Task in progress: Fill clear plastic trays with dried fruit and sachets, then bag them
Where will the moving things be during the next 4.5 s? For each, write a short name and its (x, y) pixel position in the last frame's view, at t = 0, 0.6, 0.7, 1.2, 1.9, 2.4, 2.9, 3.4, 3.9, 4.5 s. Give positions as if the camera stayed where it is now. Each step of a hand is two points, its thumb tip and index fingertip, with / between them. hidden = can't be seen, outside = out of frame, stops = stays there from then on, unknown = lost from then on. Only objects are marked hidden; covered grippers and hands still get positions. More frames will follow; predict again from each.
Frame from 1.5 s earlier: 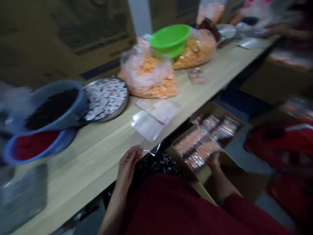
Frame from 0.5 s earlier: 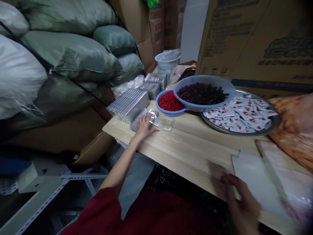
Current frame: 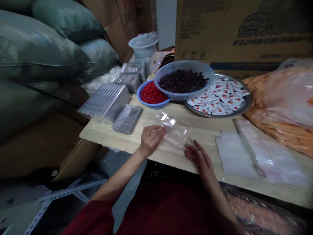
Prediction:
clear plastic compartment tray: (174, 131) (199, 135) (194, 144) (183, 140) stops
left hand: (161, 136)/(167, 132) (187, 140)/(185, 130) (187, 139)/(188, 130) (166, 107)/(166, 110) (158, 96)/(156, 94) (165, 78)/(165, 75) (172, 71)/(170, 71) (199, 140)/(201, 140) (152, 86)/(152, 87) (157, 94)/(155, 93)
right hand: (198, 152)/(194, 142) (203, 155)/(204, 149) (212, 157)/(218, 149) (189, 155)/(188, 145) (186, 156)/(186, 145) (187, 156)/(188, 146) (194, 159)/(195, 151) (197, 158)/(197, 150) (201, 157)/(202, 149) (199, 158)/(199, 150)

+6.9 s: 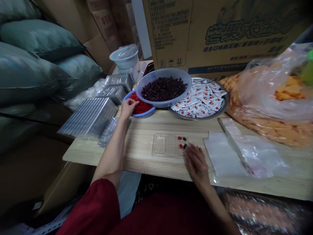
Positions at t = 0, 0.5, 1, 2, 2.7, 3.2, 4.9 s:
white and red sachet: hidden hidden hidden (197, 105) (181, 150) (173, 157) (173, 154)
right hand: (188, 158)/(185, 151) (194, 160)/(190, 153) (188, 156)/(185, 147) (195, 103)/(198, 104) (182, 150)/(181, 146) (176, 151)/(167, 150) (306, 75)/(306, 82)

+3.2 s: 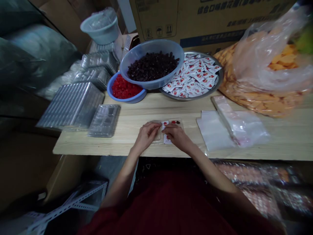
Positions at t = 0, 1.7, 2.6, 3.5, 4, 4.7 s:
orange candy pieces: hidden (303, 54) (161, 134) (160, 131) (152, 126) (154, 133)
left hand: (159, 129)/(163, 127) (140, 125)/(138, 121) (159, 133)/(159, 128) (157, 131)/(157, 127) (155, 130)/(150, 129) (152, 135)/(153, 133)
right hand: (170, 132)/(161, 132) (304, 39)/(302, 47) (158, 132)/(155, 131) (155, 135)/(154, 121) (154, 128)/(155, 124) (156, 136)/(155, 136)

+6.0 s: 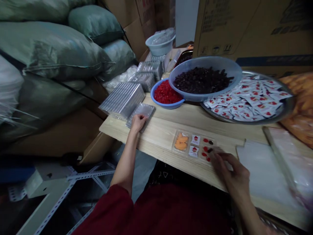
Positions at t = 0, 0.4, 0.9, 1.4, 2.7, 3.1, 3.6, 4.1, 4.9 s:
clear plastic compartment tray: (194, 146) (194, 146) (194, 146) (194, 146) (194, 146) (194, 141) (193, 151) (198, 155) (187, 145)
clear plastic tray lid: (141, 116) (142, 116) (142, 116) hidden (195, 147) (195, 141) (194, 151) (200, 156) (188, 145)
red dried fruit piece: (205, 140) (205, 140) (205, 140) (205, 140) hidden (205, 135) (206, 144) (210, 147) (197, 135)
dark dried fruit piece: (211, 142) (211, 142) (211, 142) (211, 142) hidden (210, 136) (211, 145) (214, 147) (201, 134)
red dried fruit piece: (205, 149) (205, 149) (205, 149) (205, 149) hidden (205, 143) (206, 153) (211, 155) (198, 142)
dark dried fruit piece: (210, 150) (210, 150) (210, 150) (210, 150) hidden (209, 144) (211, 154) (207, 149) (202, 141)
red dried fruit pieces: (205, 156) (205, 156) (205, 156) (205, 156) hidden (205, 149) (207, 160) (213, 164) (202, 148)
white and red sachet: (196, 139) (196, 139) (196, 139) (196, 139) (196, 139) (195, 134) (195, 145) (199, 149) (187, 138)
white and red sachet: (194, 151) (194, 151) (194, 151) (194, 151) (194, 151) (194, 146) (195, 157) (201, 163) (191, 150)
orange candy pieces: (181, 142) (181, 142) (181, 142) (181, 142) (181, 142) (182, 139) (181, 149) (184, 156) (175, 148)
right hand: (217, 158)/(216, 157) (213, 155)/(211, 155) (213, 157)/(211, 157) (212, 157)/(211, 157) (216, 154)/(221, 141) (215, 144)/(215, 135) (216, 151)/(211, 142) (221, 154)/(216, 145) (239, 184)/(234, 183)

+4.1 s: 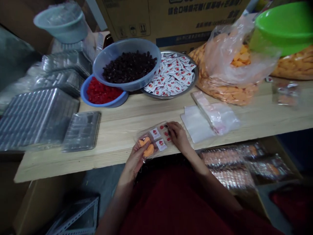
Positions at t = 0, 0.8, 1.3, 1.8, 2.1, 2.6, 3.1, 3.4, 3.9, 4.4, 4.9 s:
clear plastic compartment tray: (156, 139) (145, 135) (148, 135) (154, 138) (157, 138) (160, 143) (167, 141) (170, 138) (181, 137) (188, 132) (185, 133)
clear plastic tray lid: (156, 139) (146, 135) (148, 135) (155, 138) (157, 138) (160, 143) (167, 141) (170, 138) (182, 137) (189, 132) (186, 133)
red dried fruit piece: (162, 127) (149, 123) (152, 121) (158, 124) (161, 125) (166, 132) hidden hidden hidden hidden hidden
dark dried fruit piece: (166, 125) (153, 120) (156, 119) (162, 122) (165, 123) (170, 130) hidden hidden hidden hidden hidden
red dried fruit piece: (166, 133) (154, 127) (158, 126) (163, 129) (166, 131) (170, 138) hidden hidden hidden hidden hidden
dark dried fruit piece: (163, 129) (157, 125) (161, 124) (166, 127) (169, 129) (173, 137) hidden hidden hidden hidden hidden
red dried fruit pieces: (169, 139) (159, 130) (162, 130) (169, 133) (170, 136) (173, 144) hidden hidden hidden hidden hidden
white and red sachet: (155, 133) (142, 130) (145, 129) (152, 131) (154, 132) (159, 137) (166, 134) (170, 131) (182, 130) (187, 126) (182, 126)
white and red sachet: (161, 144) (151, 138) (154, 138) (160, 141) (162, 143) (164, 149) (171, 146) (177, 144) (186, 140) (192, 136) (189, 137)
orange candy pieces: (146, 146) (137, 144) (141, 144) (146, 146) (147, 147) (149, 152) (157, 146) (161, 145) (172, 143) (177, 136) (175, 138)
clear plastic bag: hidden (179, 135) (178, 130) (175, 130) (175, 129) (176, 130) (180, 127) (184, 126) (193, 131) (192, 131) (185, 133)
left hand: (149, 142)/(148, 137) (139, 139)/(138, 137) (141, 140)/(141, 137) (147, 142)/(147, 139) (150, 144)/(148, 139) (154, 147)/(151, 142) (161, 142)/(159, 138) (166, 139)/(164, 138) (179, 137)/(176, 138) (168, 132)/(176, 135) (166, 140)/(165, 144)
right hand: (171, 128)/(166, 123) (188, 142)/(186, 143) (184, 136)/(186, 140) (180, 133)/(183, 136) (181, 132)/(182, 135) (179, 132)/(178, 131) (173, 130)/(173, 134) (175, 135)/(174, 137) (188, 145)/(185, 147) (173, 147)/(169, 149) (170, 154)/(166, 152)

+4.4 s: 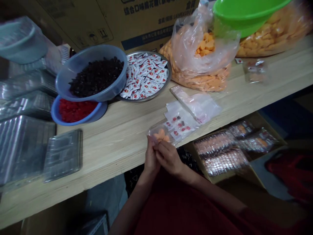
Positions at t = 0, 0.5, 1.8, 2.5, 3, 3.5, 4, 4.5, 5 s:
clear plastic compartment tray: (171, 131) (169, 132) (167, 137) (302, 166) (271, 184) (264, 185) (273, 193) (263, 178) (286, 183)
clear plastic tray lid: (171, 131) (169, 132) (167, 137) (302, 166) (271, 184) (264, 185) (273, 193) (263, 178) (286, 183)
white and red sachet: (168, 125) (165, 126) (162, 132) hidden hidden hidden hidden hidden hidden
orange candy pieces: (162, 136) (161, 139) (164, 143) outside (277, 191) (272, 191) (283, 199) (268, 181) (293, 186)
clear plastic bag: (174, 129) (168, 132) (167, 138) (310, 168) (271, 184) (264, 185) (273, 193) (263, 178) (286, 183)
left hand: (150, 136)/(160, 136) (151, 144)/(152, 147) (158, 155)/(164, 145) (172, 149)/(171, 137) (176, 149)/(173, 141) (177, 147)/(177, 140) (167, 148)/(167, 142) (172, 149)/(171, 143) (204, 153)/(206, 148)
right hand: (158, 150)/(154, 153) (157, 157)/(153, 156) (171, 161)/(161, 151) outside (294, 193)/(287, 191) (284, 194)/(276, 190) (294, 197)/(289, 196) (280, 175)/(279, 177) (306, 184)/(302, 184)

